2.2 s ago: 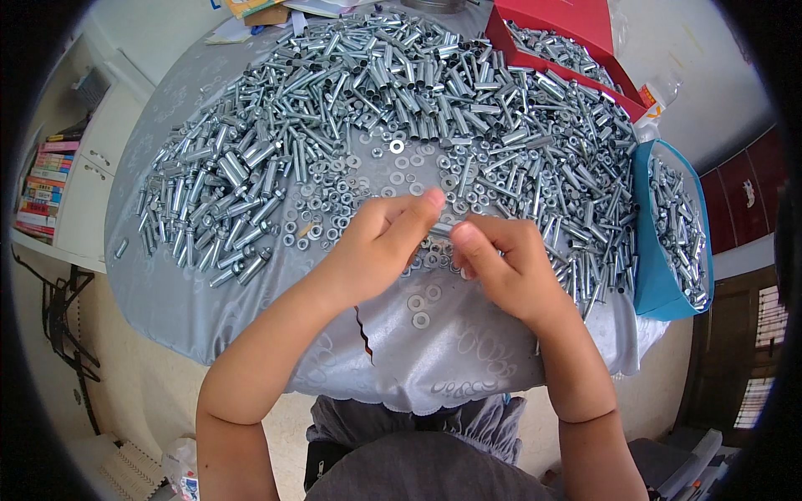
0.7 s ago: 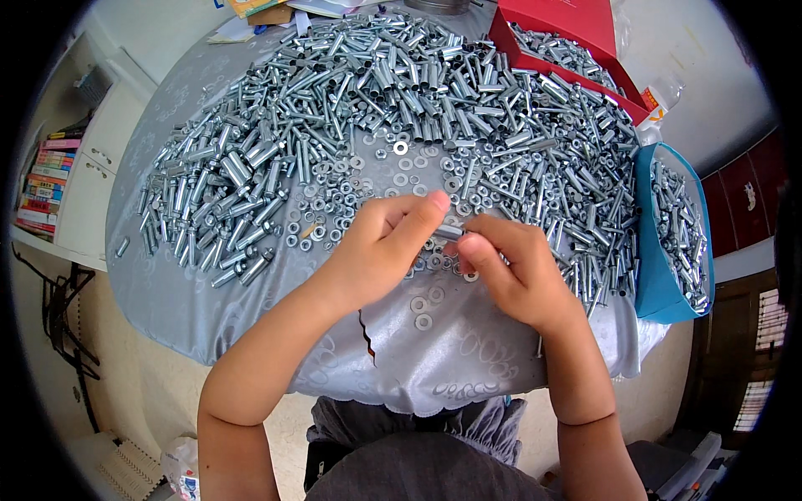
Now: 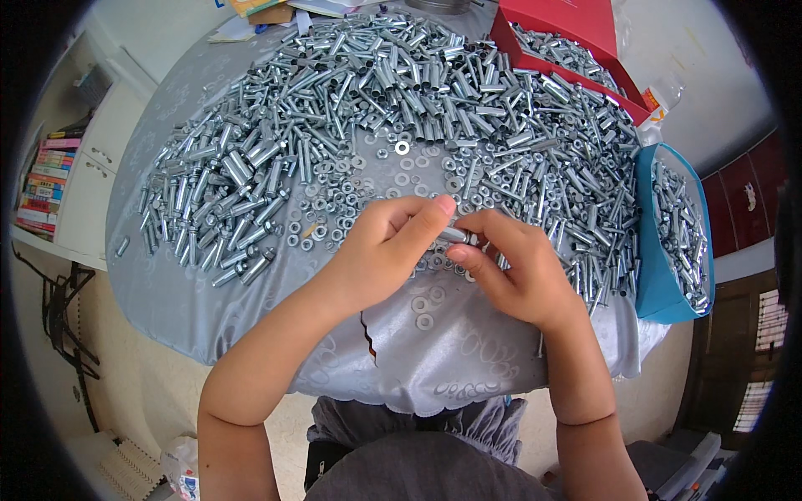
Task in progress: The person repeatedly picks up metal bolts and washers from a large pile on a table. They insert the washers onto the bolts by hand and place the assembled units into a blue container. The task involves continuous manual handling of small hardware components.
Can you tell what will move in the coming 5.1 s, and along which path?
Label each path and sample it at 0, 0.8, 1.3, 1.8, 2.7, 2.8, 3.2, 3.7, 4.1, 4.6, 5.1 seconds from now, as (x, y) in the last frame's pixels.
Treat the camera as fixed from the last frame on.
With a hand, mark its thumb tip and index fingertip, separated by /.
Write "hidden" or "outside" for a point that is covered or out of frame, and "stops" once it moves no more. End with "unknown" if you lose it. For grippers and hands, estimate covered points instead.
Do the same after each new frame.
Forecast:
sleeve anchor bolt with nut: (454, 235) (452, 230) (455, 237) (457, 243) (232, 115) hidden hidden hidden hidden hidden hidden
long silver bolt: hidden hidden hidden hidden hidden hidden hidden hidden hidden (544, 170) (502, 188)
left hand: (444, 202)/(439, 249) (435, 193)/(439, 233) (441, 199)/(430, 244) (442, 203)/(433, 248) (215, 124)/(251, 137) (179, 125)/(212, 123) (240, 106)/(255, 109) (323, 128)/(295, 96) (322, 136)/(319, 111) (339, 153)/(344, 138) (365, 146)/(363, 133)
right hand: (453, 255)/(464, 236) (457, 259)/(468, 233) (455, 265)/(469, 249) (453, 262)/(466, 244) (489, 212)/(467, 241) (493, 205)/(470, 235) (483, 206)/(477, 220) (551, 162)/(567, 125) (544, 169)/(549, 158) (543, 176)/(548, 166) (501, 198)/(503, 180)

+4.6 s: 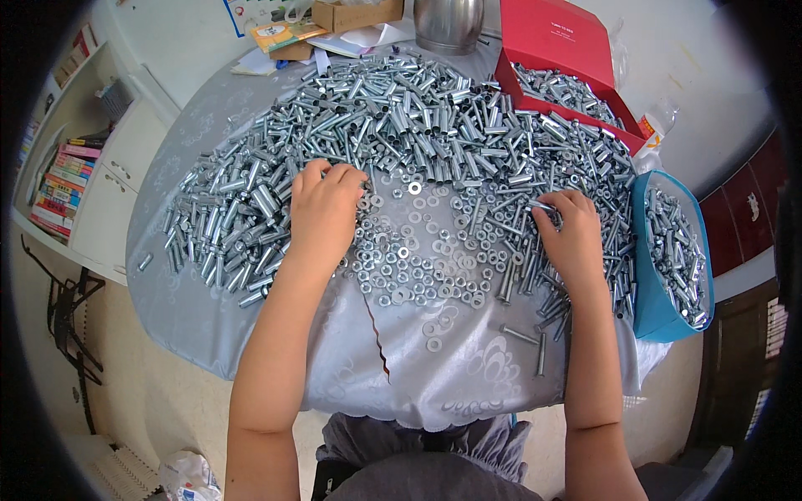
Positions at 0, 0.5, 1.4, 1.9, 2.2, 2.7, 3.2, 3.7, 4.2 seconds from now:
long silver bolt: (543, 205) (503, 224) (458, 235) (455, 228) (453, 226) (459, 221) (462, 228) (475, 249) (469, 252)
silver metal sleeve: hidden (380, 181) hidden hidden hidden hidden hidden (435, 249) (438, 250)
left hand: (358, 192)/(363, 178) (383, 188)/(380, 175) (436, 223)/(440, 214) (431, 216)/(436, 207) (430, 215)/(434, 206) (430, 222)/(436, 204) (435, 229)/(442, 207) (457, 258)/(463, 236) (463, 253)/(443, 260)
right hand: (542, 211)/(547, 201) (503, 233)/(504, 217) (488, 248)/(486, 230) (486, 250)/(485, 232) (486, 251)/(485, 231) (492, 246)/(493, 226) (489, 250)/(489, 230) (482, 265)/(481, 241) (483, 263)/(480, 246)

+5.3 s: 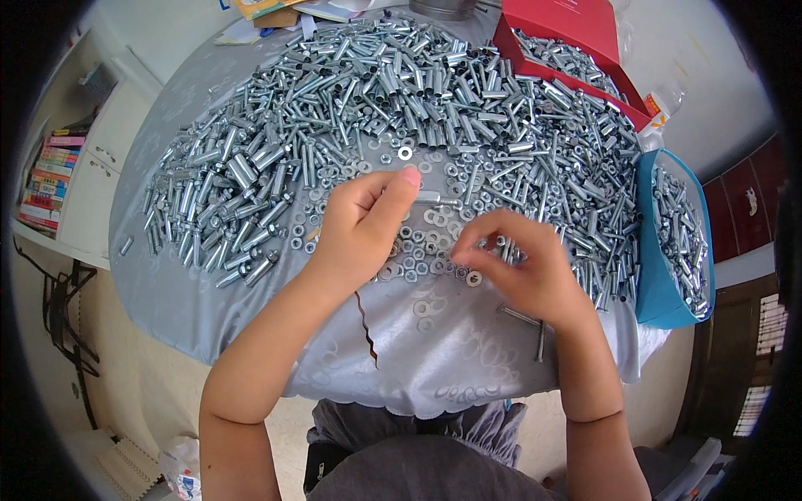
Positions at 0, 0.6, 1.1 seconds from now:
long silver bolt: (447, 202) (463, 228) (463, 223)
silver metal sleeve: (427, 197) (444, 224) (447, 221)
left hand: (411, 176)/(402, 218) (434, 199)/(424, 238) (436, 195)/(418, 242)
right hand: (463, 267)/(466, 258) (476, 239)/(487, 219) (477, 233)/(488, 220)

